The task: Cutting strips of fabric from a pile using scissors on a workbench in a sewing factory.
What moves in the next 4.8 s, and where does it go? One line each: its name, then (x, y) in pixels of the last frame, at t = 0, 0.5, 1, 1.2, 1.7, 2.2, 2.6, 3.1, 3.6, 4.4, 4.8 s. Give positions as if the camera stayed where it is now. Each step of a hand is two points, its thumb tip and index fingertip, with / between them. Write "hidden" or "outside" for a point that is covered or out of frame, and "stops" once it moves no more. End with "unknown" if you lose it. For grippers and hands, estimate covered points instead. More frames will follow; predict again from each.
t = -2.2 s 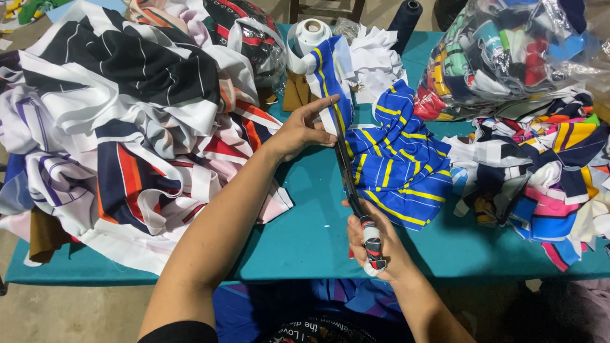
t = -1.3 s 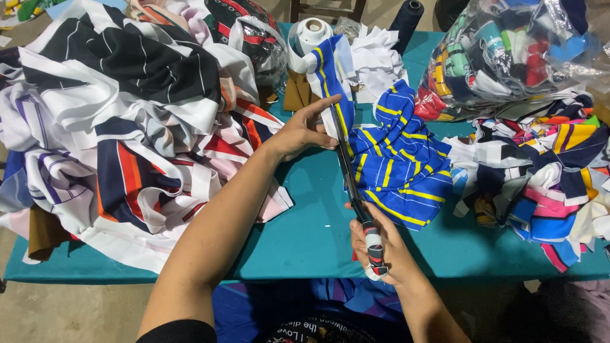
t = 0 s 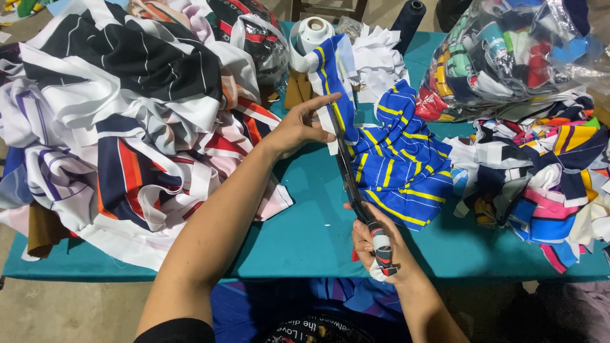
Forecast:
large black scissors with cloth-wrapped handles: (354, 197) (353, 198) (353, 198) (353, 198) (353, 198) (355, 201) (401, 180) (375, 95) (385, 94) (408, 98) (412, 98)
blue fabric with yellow stripes and white edge: (386, 152) (386, 152) (386, 153) (387, 153) (386, 152) (387, 153) (385, 153) (386, 157) (397, 164) (396, 169) (394, 172)
left hand: (331, 135)/(340, 95) (332, 138)/(341, 95) (328, 126)/(337, 96) (330, 135)/(340, 98) (332, 140)/(341, 95) (316, 98)/(337, 96) (328, 124)/(343, 104) (342, 135)/(349, 98) (345, 141)/(360, 122) (366, 138)/(366, 130) (370, 140)/(377, 131)
right hand: (354, 224)/(344, 205) (353, 224)/(342, 206) (354, 226)/(344, 206) (353, 224)/(344, 205) (353, 225)/(343, 206) (367, 224)/(346, 213) (386, 224)/(397, 180) (353, 133)/(371, 109) (362, 133)/(385, 104) (375, 117)/(403, 98) (377, 118)/(407, 100)

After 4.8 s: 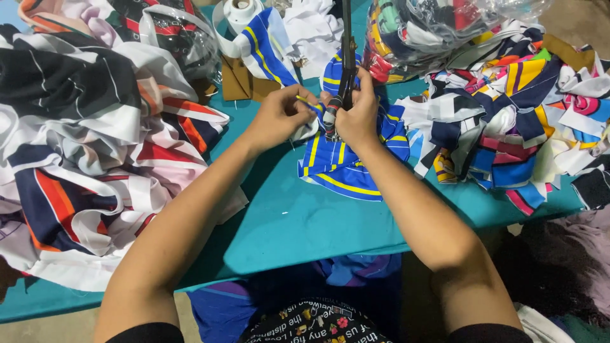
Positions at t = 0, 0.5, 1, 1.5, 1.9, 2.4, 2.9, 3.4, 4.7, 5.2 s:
large black scissors with cloth-wrapped handles: (348, 63) (350, 67) (350, 64) (346, 65) (349, 65) (353, 63) (351, 64) (349, 62) (305, 73) (339, 67)
blue fabric with yellow stripes and white edge: (345, 145) (345, 143) (345, 143) (343, 144) (343, 144) (343, 142) (343, 143) (341, 143) (351, 131) (341, 143)
left hand: (313, 116)/(319, 106) (273, 74)/(270, 70) (295, 111)/(285, 112) (300, 116)/(284, 80) (309, 121)/(318, 110) (292, 105)/(297, 97) (293, 120)/(286, 107) (302, 112)/(287, 114) (292, 107)/(284, 112) (288, 99)/(285, 110)
right hand: (317, 91)/(344, 66) (323, 93)/(342, 70) (318, 86)/(343, 65) (318, 88)/(341, 66) (325, 89)/(346, 70) (327, 86)/(348, 69) (320, 84)/(344, 66) (318, 87)/(341, 66) (295, 114)/(312, 80) (312, 93)/(334, 71)

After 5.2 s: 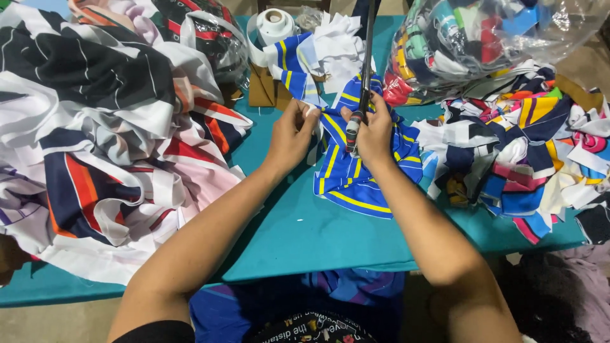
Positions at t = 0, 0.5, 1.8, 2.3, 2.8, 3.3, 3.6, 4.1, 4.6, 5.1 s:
large black scissors with cloth-wrapped handles: (365, 86) (362, 85) (368, 173) (357, 180) (340, 185) (343, 188) (344, 192) (345, 195) (342, 193) (342, 191)
blue fabric with yellow stripes and white edge: (360, 157) (361, 159) (366, 140) stops
left hand: (315, 111)/(311, 122) (324, 133)/(340, 109) (319, 110)/(315, 75) (321, 128)/(315, 78) (321, 137)/(315, 81) (321, 141)/(318, 84) (320, 118)/(323, 90) (314, 123)/(321, 91) (309, 120)/(315, 86) (312, 134)/(317, 85)
right hand: (337, 108)/(359, 89) (335, 112)/(358, 89) (388, 202)/(372, 178) (380, 214)/(363, 190) (341, 210)/(337, 192) (340, 213)/(343, 191) (346, 225)/(349, 194) (346, 230)/(345, 200) (344, 230)/(339, 199) (346, 223)/(341, 198)

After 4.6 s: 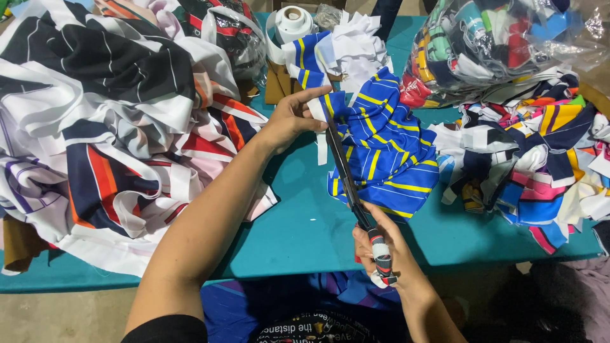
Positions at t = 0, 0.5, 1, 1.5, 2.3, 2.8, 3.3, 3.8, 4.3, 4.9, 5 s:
left hand: (323, 122)/(330, 89) (326, 136)/(332, 87) (330, 144)/(331, 85) (331, 146)/(330, 82) (330, 118)/(332, 85) (324, 124)/(332, 89) (330, 138)/(330, 84) (331, 140)/(329, 83) (326, 122)/(332, 86) (331, 138)/(327, 81) (331, 138)/(326, 81)
right hand: (354, 233)/(350, 202) (356, 227)/(352, 201) (351, 217)/(346, 196) (352, 216)/(345, 198) (345, 218)/(350, 198) (350, 224)/(345, 199) (348, 215)/(345, 194) stops

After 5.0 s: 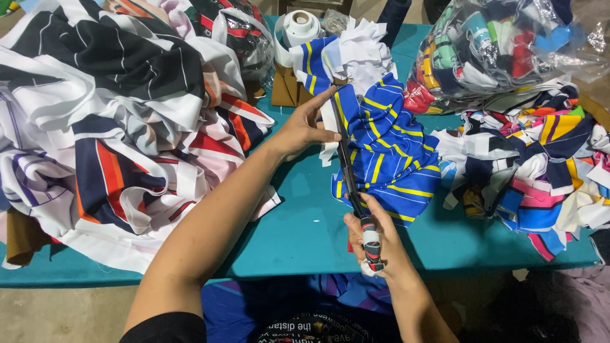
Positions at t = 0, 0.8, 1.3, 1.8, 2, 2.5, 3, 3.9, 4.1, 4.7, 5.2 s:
large black scissors with cloth-wrapped handles: (353, 191) (398, 200) (390, 94) (361, 89) (364, 89) (377, 85) (384, 86) (395, 98) (396, 97) (394, 92) (394, 92)
blue fabric with yellow stripes and white edge: (385, 146) (384, 148) (371, 153) (375, 157) (376, 160) (381, 161) (385, 165) stops
left hand: (337, 141)/(333, 84) (314, 95)/(328, 89) (326, 113)/(344, 104) (329, 112)/(343, 94) (338, 99)/(349, 110) (328, 126)/(344, 133) (356, 143)/(349, 132) (354, 132)/(355, 123) (347, 118)/(332, 98) (375, 128)/(353, 147) (365, 133)/(358, 113)
right hand: (349, 215)/(351, 194) (387, 250)/(405, 209) (372, 147)/(394, 98) (338, 122)/(361, 93) (341, 125)/(361, 90) (361, 119)/(380, 89) (365, 117)/(387, 86) (376, 117)/(396, 96) (378, 115)/(395, 95) (371, 116)/(393, 92) (369, 114)/(388, 95)

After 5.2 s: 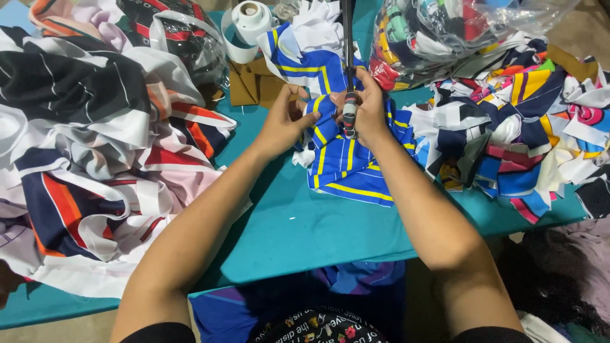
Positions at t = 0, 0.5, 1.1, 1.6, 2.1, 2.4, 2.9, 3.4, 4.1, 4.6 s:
large black scissors with cloth-wrapped handles: (350, 67) (340, 66) (340, 61) (321, 76) (290, 93) (317, 77) (318, 142) (321, 172) (297, 165) (291, 173)
blue fabric with yellow stripes and white edge: (353, 148) (349, 147) (349, 144) (342, 147) (347, 138) (334, 149) (337, 126) (339, 125) (345, 126) (345, 130)
left hand: (324, 116)/(313, 95) (311, 103)/(312, 94) (306, 113)/(315, 103) (223, 99)/(220, 77) (232, 96)/(232, 77) (257, 124)/(257, 88) (251, 108)/(244, 80) (253, 110)/(239, 75) (257, 118)/(243, 76) (258, 128)/(241, 75)
right hand: (327, 94)/(345, 70) (321, 101)/(336, 69) (320, 92)/(335, 63) (304, 112)/(329, 61) (289, 142)/(295, 99) (313, 114)/(315, 74) (356, 156)/(329, 207) (383, 193)/(338, 212) (338, 199)/(294, 179) (303, 206)/(284, 181)

